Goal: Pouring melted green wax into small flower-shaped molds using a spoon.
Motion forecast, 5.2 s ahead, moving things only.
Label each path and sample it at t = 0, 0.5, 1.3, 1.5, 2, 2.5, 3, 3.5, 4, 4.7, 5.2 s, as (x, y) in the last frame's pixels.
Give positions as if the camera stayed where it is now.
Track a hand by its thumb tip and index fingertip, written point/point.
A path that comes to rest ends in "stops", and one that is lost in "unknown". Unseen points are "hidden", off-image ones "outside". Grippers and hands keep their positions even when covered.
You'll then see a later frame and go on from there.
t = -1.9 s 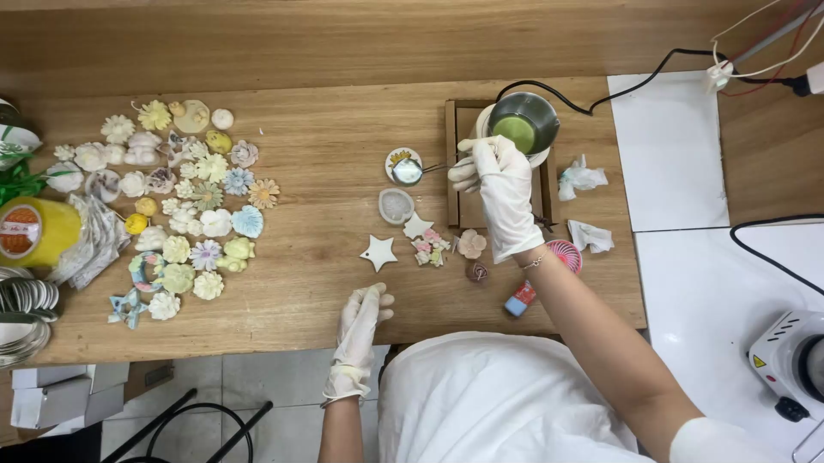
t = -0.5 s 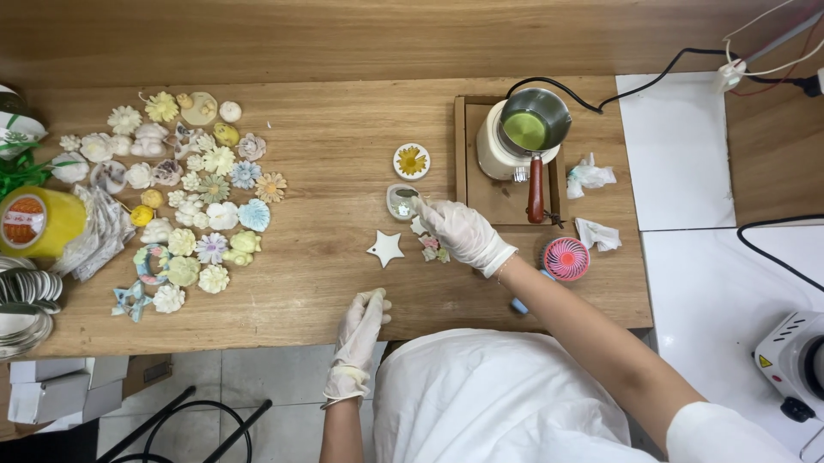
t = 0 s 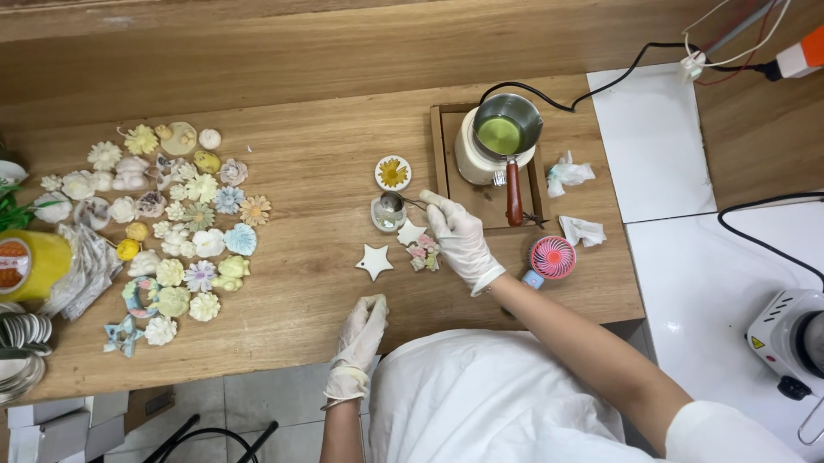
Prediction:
small metal spoon: (400, 201) (475, 115) (512, 125) (506, 130) (509, 131) (510, 125) (480, 124) (406, 171) (397, 200) stops
right hand: (430, 210)/(426, 193) (559, 120)/(533, 113) (552, 112)/(541, 114) (556, 115)/(539, 118) (558, 117)/(542, 120) (574, 108)/(554, 114) (548, 103)/(527, 111) (466, 146)/(446, 154) (438, 181)/(425, 187) (422, 230)/(407, 195) (422, 240)/(401, 210)

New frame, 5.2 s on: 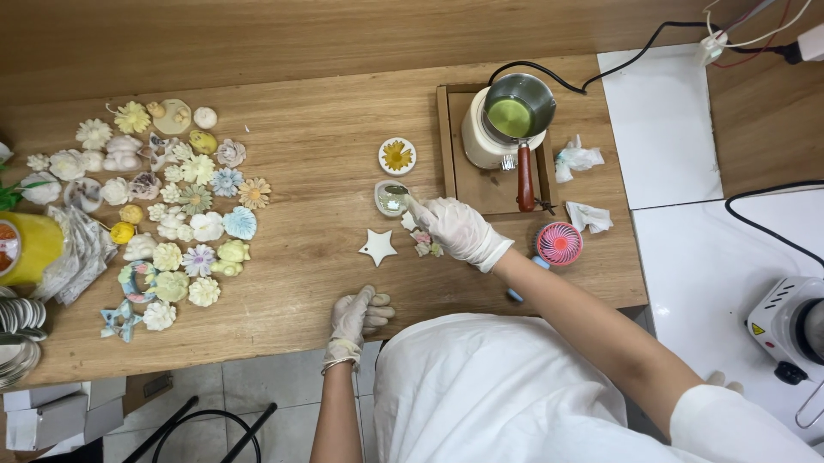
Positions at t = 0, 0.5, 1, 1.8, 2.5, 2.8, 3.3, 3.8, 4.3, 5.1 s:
small metal spoon: (400, 192) (434, 146) (535, 103) (525, 114) (523, 102) (485, 113) (416, 165) (406, 188) (403, 187) (402, 179)
right hand: (427, 227)/(406, 196) (507, 149)/(487, 141) (587, 92)/(571, 91) (576, 98)/(559, 102) (598, 83)/(573, 91) (560, 94)/(536, 100) (473, 146)/(455, 152) (434, 179)/(426, 178) (419, 205)/(414, 182) (440, 185)/(431, 171)

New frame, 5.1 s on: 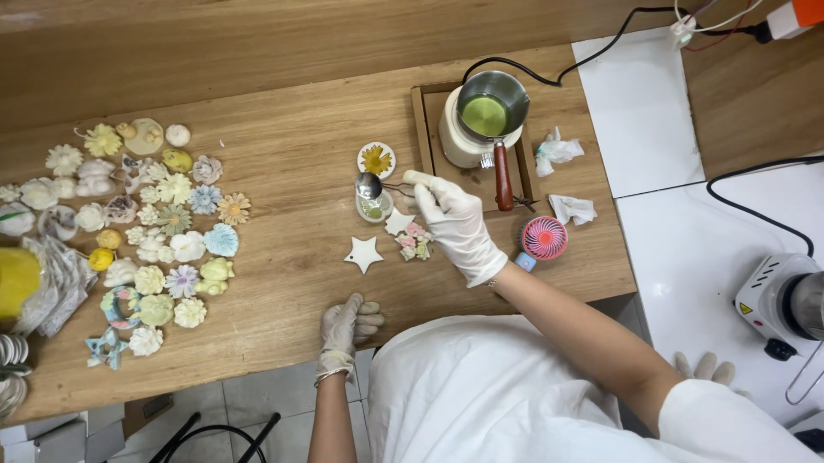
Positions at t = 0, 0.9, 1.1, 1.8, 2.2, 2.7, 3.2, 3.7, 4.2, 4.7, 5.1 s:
small metal spoon: (380, 186) (502, 113) (501, 117) (490, 120) (495, 111) (439, 137) (389, 183) (382, 198) (375, 198) (378, 185) (448, 118)
right hand: (418, 190)/(408, 176) (550, 104)/(536, 104) (544, 106)/(530, 106) (548, 104)/(530, 111) (563, 94)/(541, 102) (511, 114)/(489, 121) (445, 160)/(427, 166) (402, 190)/(404, 194) (397, 218)/(380, 201) (414, 211)/(398, 185) (522, 127)/(503, 117)

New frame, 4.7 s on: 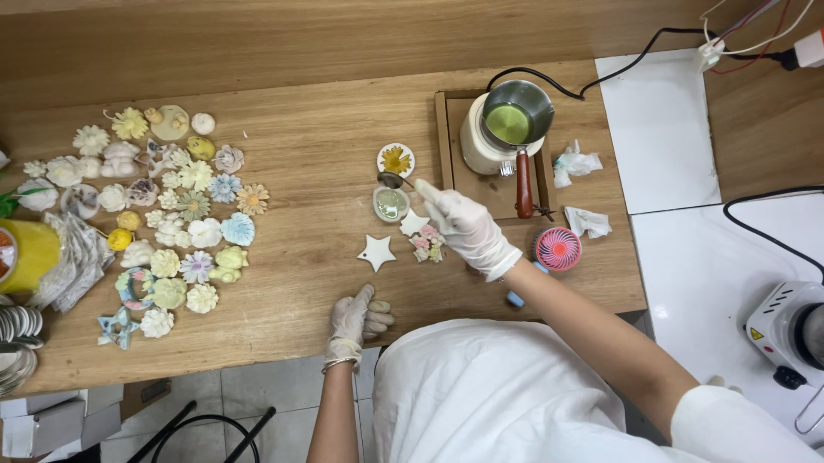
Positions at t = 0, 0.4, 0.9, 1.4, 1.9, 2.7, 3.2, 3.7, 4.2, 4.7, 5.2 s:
small metal spoon: (399, 180) (475, 117) (522, 116) (516, 124) (522, 122) (431, 164) (405, 196) (395, 193) (399, 196) (457, 137) (518, 118)
right hand: (432, 208)/(419, 182) (549, 130)/(531, 119) (567, 111)/(555, 108) (564, 116)/(549, 116) (588, 113)/(567, 118) (493, 150)/(473, 154) (431, 191)/(427, 186) (416, 218)/(401, 192) (418, 243)/(404, 199) (528, 143)/(510, 134) (565, 109)/(550, 109)

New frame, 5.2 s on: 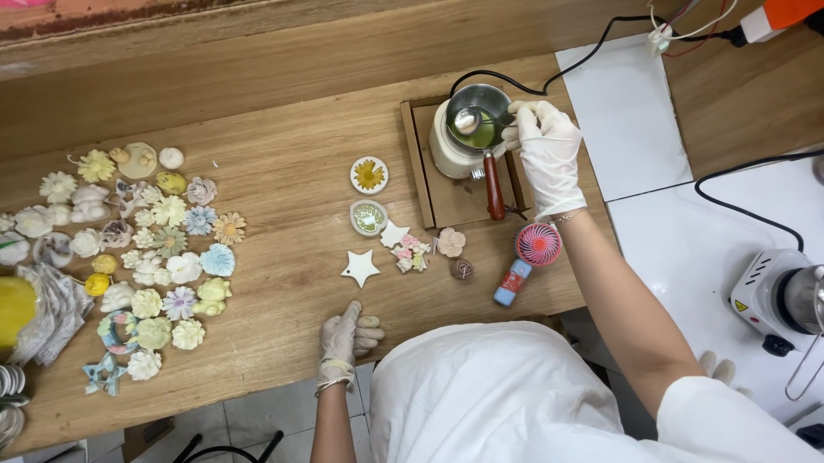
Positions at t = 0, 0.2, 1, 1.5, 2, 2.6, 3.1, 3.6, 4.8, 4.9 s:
small metal spoon: (478, 122) (476, 127) (477, 127) (456, 129) (380, 191) (377, 212) (370, 208) (369, 208) (477, 132) (476, 134)
right hand: (521, 109)/(508, 110) (516, 112)/(505, 115) (537, 108)/(520, 115) (523, 111)/(503, 118) (434, 170)/(416, 175) (397, 208)/(403, 213) (392, 227)/(376, 207) (397, 226)/(387, 204) (520, 122)/(509, 123) (520, 121)/(508, 123)

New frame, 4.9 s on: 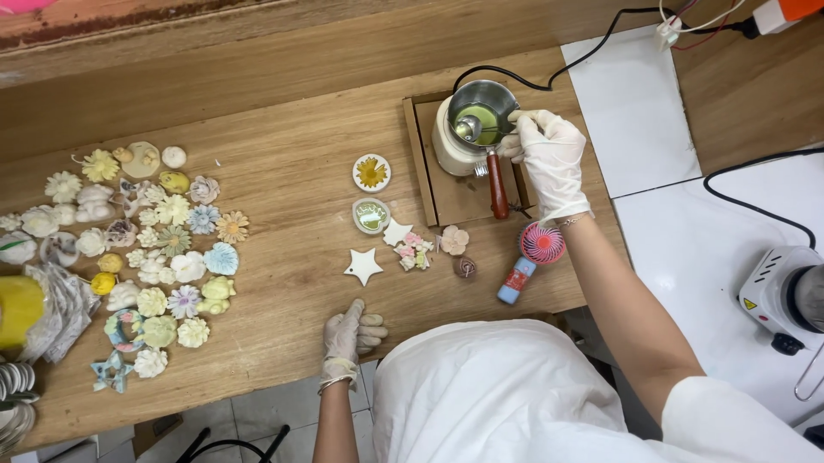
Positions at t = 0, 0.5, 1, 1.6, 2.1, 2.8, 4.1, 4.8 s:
small metal spoon: (478, 129) (475, 127) (471, 116) (410, 154) (378, 200) (381, 212) (378, 196) (497, 119)
right hand: (523, 115)/(510, 117) (532, 111)/(517, 117) (535, 98)/(517, 104) (469, 134)/(453, 138) (427, 178)/(413, 183) (400, 207)/(398, 200) (421, 215)/(414, 193) (541, 114)/(527, 106)

